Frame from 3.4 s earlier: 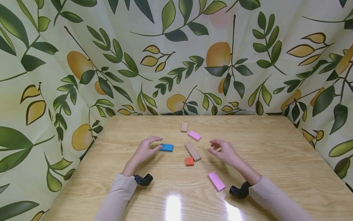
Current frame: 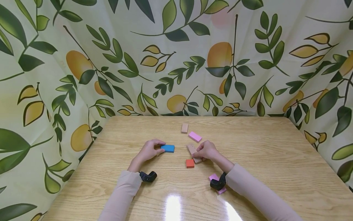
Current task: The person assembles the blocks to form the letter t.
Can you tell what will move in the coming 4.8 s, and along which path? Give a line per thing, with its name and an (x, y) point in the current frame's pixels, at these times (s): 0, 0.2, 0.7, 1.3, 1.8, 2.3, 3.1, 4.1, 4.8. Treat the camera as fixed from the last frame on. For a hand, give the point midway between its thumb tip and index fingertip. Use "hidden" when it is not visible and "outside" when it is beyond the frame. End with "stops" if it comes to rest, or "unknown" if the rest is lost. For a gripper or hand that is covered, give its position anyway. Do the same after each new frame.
blue rectangular block: (168, 148) (168, 148) (170, 148) (172, 148) (173, 148) (174, 147) (175, 147) (178, 146) (180, 146)
left hand: (167, 148) (167, 148) (169, 148) (171, 148) (172, 148) (173, 147) (174, 147) (177, 146) unknown

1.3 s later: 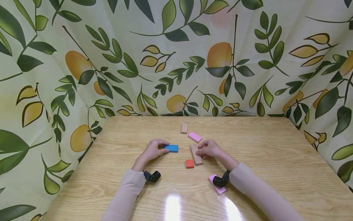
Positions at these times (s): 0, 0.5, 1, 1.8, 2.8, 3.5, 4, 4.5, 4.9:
blue rectangular block: (172, 148) (173, 148) (173, 148) (175, 147) (177, 146) (180, 146) (181, 146) stops

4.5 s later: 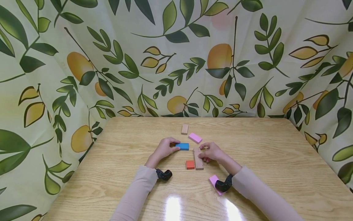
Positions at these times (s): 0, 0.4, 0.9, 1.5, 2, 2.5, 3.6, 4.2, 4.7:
blue rectangular block: (182, 146) (183, 146) (184, 146) (185, 146) (186, 146) (186, 145) (187, 145) stops
left hand: (182, 146) (183, 146) (183, 146) (184, 146) (185, 146) (186, 146) (187, 145) stops

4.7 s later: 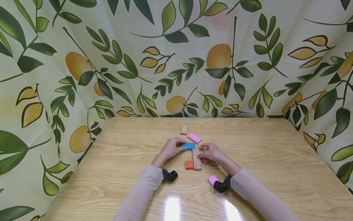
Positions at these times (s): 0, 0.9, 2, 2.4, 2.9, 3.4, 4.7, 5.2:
left hand: (189, 147) (189, 147) (199, 161) stops
right hand: (199, 155) (200, 154) (204, 143) (204, 141) (202, 141) (201, 142) (203, 142) (204, 143)

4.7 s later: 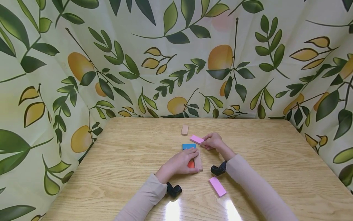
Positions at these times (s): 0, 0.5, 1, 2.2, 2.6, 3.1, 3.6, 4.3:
pink rectangular block: (197, 139) (198, 141) (200, 141) (201, 142) (201, 142) stops

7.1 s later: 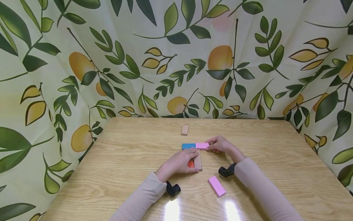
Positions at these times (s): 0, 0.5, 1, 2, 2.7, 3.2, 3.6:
right hand: (208, 147) (208, 148) (208, 148) (208, 148) (207, 140) (203, 135) (200, 134)

